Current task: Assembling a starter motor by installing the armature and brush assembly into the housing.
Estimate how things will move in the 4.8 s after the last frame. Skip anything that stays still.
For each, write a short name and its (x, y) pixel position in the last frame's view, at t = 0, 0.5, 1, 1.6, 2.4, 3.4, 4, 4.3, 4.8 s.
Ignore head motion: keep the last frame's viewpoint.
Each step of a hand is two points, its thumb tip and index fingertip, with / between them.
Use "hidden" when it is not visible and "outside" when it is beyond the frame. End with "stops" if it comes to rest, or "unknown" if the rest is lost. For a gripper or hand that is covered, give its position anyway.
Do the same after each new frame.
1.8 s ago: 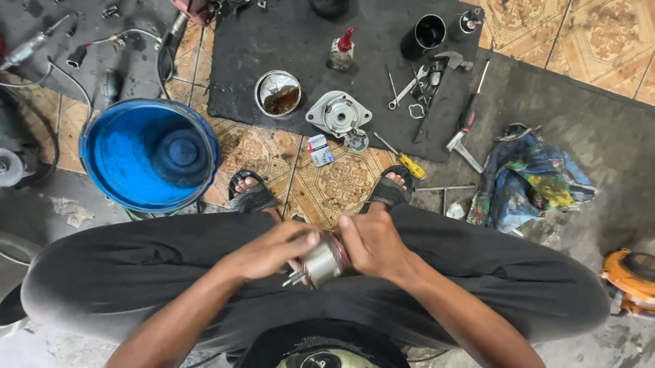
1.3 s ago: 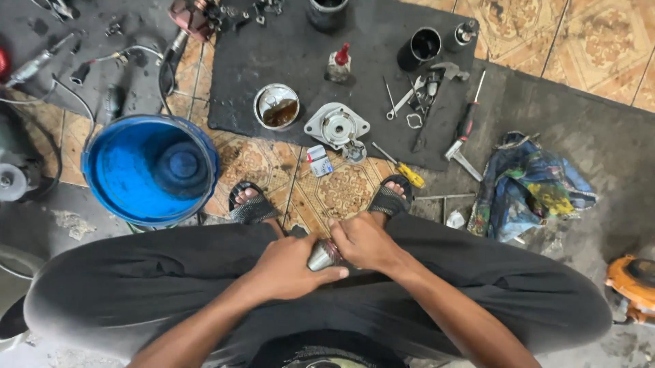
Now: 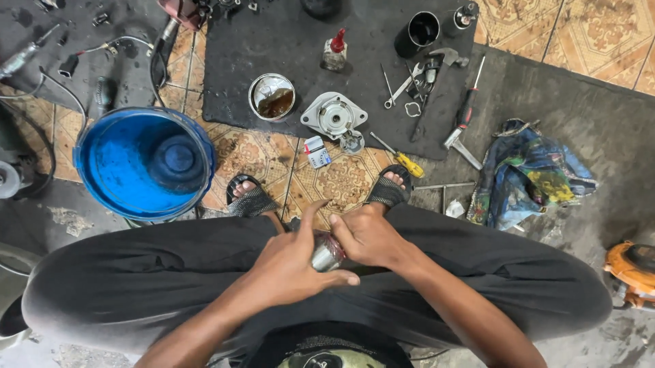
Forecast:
steel armature with copper windings: (326, 254) (323, 250) (317, 267) (323, 284) (316, 276) (317, 245) (316, 248) (321, 265) (322, 247)
left hand: (352, 281)/(319, 200) (339, 270)/(316, 190) (332, 289)/(351, 235) (318, 237)/(363, 267) (335, 295)/(355, 242) (347, 257)/(315, 185) (339, 245)/(310, 179) (328, 249)/(337, 198) (309, 223)/(332, 188)
right hand: (336, 221)/(351, 243) (329, 224)/(346, 244) (327, 241)/(338, 255) (354, 256)/(352, 263) (333, 255)/(338, 270) (327, 222)/(339, 249) (329, 225)/(338, 255) (342, 226)/(347, 250) (348, 209)/(353, 240)

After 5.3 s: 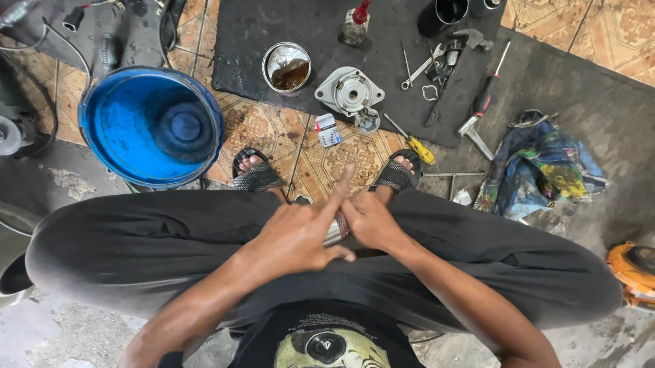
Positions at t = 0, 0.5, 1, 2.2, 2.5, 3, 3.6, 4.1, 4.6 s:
steel armature with copper windings: (335, 229) (348, 176) (337, 162) (348, 152) (346, 154) (342, 144) (353, 152) (341, 152) (334, 166)
left hand: (350, 256)/(346, 168) (254, 182)/(311, 150) (330, 165)/(353, 147) (336, 120)/(341, 129) (331, 121)/(346, 123) (323, 106)/(343, 113) (325, 119)/(350, 126) (310, 112)/(340, 121) (311, 132)/(350, 130)
right hand: (345, 204)/(349, 226) (392, 159)/(367, 171) (363, 161)/(354, 169) (354, 156)/(357, 153) (368, 146)/(352, 165) (361, 140)/(348, 158) (354, 156)/(356, 158) (344, 153)/(352, 149) (354, 156)/(342, 166)

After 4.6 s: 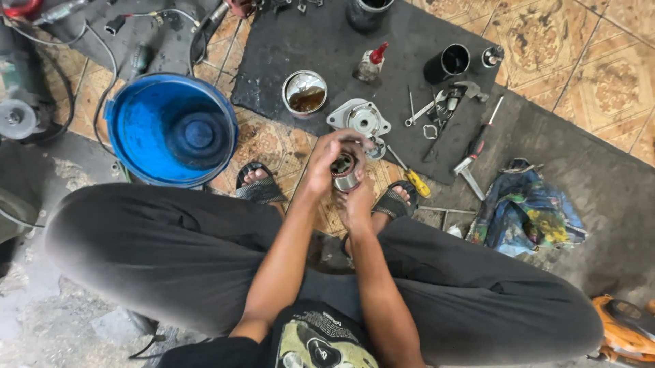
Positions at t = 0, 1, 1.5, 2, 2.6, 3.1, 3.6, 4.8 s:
steel armature with copper windings: (345, 174) (354, 168) (346, 163) (319, 149) (330, 155) (336, 159) (319, 151) (333, 156)
dark piece of sandpaper: hidden hidden hidden (354, 163) hidden hidden (341, 164) hidden
left hand: (332, 137)/(368, 139) (333, 123)/(372, 127) (319, 113)/(343, 129) (275, 108)/(297, 124) (289, 117)/(306, 132) (298, 122)/(312, 137) (291, 124)/(305, 133) (304, 124)/(310, 137)
right hand: (362, 168)/(349, 177) (381, 162)/(347, 176) (376, 157)/(354, 181) (369, 150)/(351, 158) (362, 153)/(343, 163) (364, 154)/(348, 159) (354, 153)/(347, 154) (355, 157)/(348, 157)

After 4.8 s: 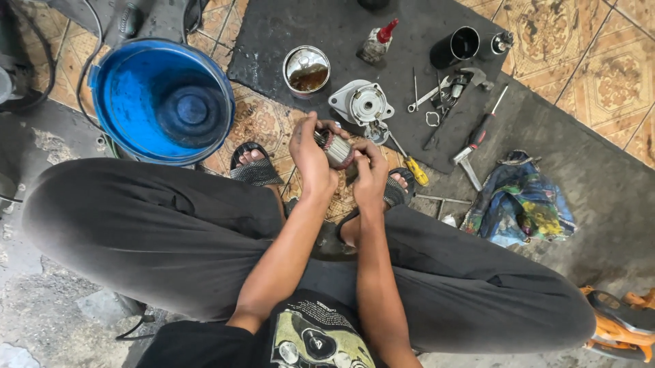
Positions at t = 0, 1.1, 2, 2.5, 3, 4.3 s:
steel armature with copper windings: (337, 150) (339, 156) (351, 158) (356, 155) (349, 156) (330, 136)
left hand: (310, 115)/(316, 129) (314, 121)/(318, 137) (360, 120)/(349, 125) (378, 129)/(370, 140) (379, 136)/(371, 135) (315, 111)/(323, 112)
right hand: (359, 152)/(352, 151) (364, 152)/(346, 160) (360, 161)/(364, 161) (360, 159)/(356, 168) (364, 164)/(356, 176) (466, 182)/(444, 178)

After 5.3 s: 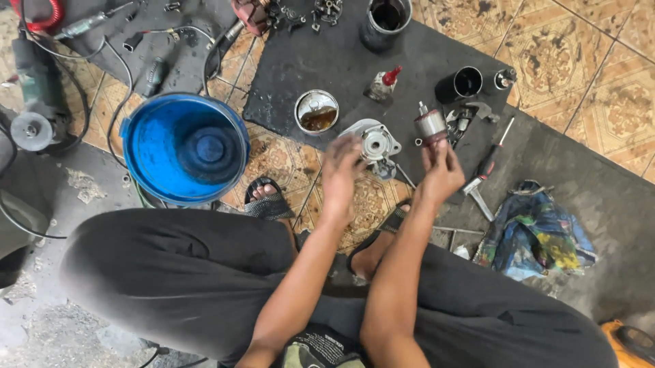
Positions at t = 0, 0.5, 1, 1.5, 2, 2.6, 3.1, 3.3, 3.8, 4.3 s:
steel armature with copper windings: (431, 126) (398, 110) (389, 117) (398, 111) stops
small blue cardboard box: hidden outside outside outside outside (370, 62) (388, 186) (394, 191) (398, 177) (392, 177)
round metal brush holder assembly: (327, 10) (327, 10) (328, 24) (327, 32) (346, 42) stops
left hand: (355, 145)/(350, 135) (349, 48)/(331, 38) (333, 40)/(318, 12) (329, 50)/(320, 28) outside (348, 83)/(351, 62) (352, 175)/(372, 157) (356, 179)/(372, 173) (355, 183)/(365, 179) (356, 168)/(355, 172)
right hand: (443, 141)/(445, 140) (403, 130)/(413, 129) (399, 147)/(403, 147) (406, 140)/(409, 138) (420, 123)/(421, 121) (346, 121)/(372, 74) (352, 188)/(370, 155) (355, 188)/(371, 159) (356, 183)/(372, 156) (345, 188)/(359, 159)

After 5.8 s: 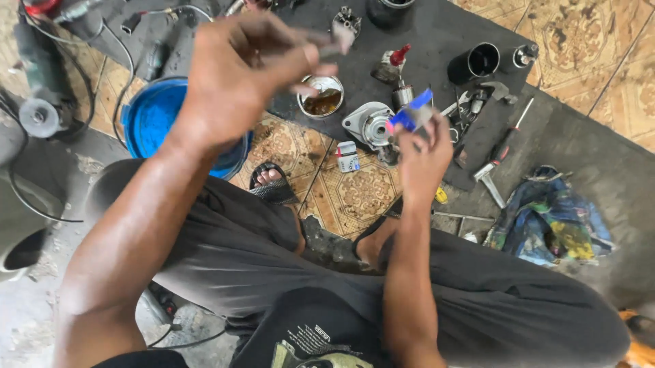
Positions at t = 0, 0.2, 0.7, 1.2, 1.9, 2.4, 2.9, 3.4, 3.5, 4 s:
small blue cardboard box: (411, 113) (355, 44) (309, 58) (309, 57) (310, 55) (310, 55) (310, 55) (310, 55) (310, 55) hidden
round metal brush holder assembly: (347, 21) (347, 21) (347, 21) (343, 25) (338, 29) (366, 3) (435, 127) (387, 143) (387, 142) (364, 105)
carbon brush with copper lead: (340, 41) outside outside outside outside (279, 28) (371, 131) (357, 136) (354, 137) (339, 141)
left hand: (315, 59)/(312, 56) (261, 1)/outside outside outside outside (292, 58)/(266, 20) (356, 129)/(371, 85) (366, 177)/(405, 88) (378, 181)/(400, 96) (364, 145)/(370, 59)
right hand: (395, 130)/(420, 106) (355, 64)/(374, 41) (335, 69)/(331, 39) (342, 49)/(352, 33) (340, 47)/(346, 18) (365, 39)/outside (423, 151)/(468, 92) (381, 160)/(409, 102) (372, 160)/(408, 100) (381, 153)/(395, 134)

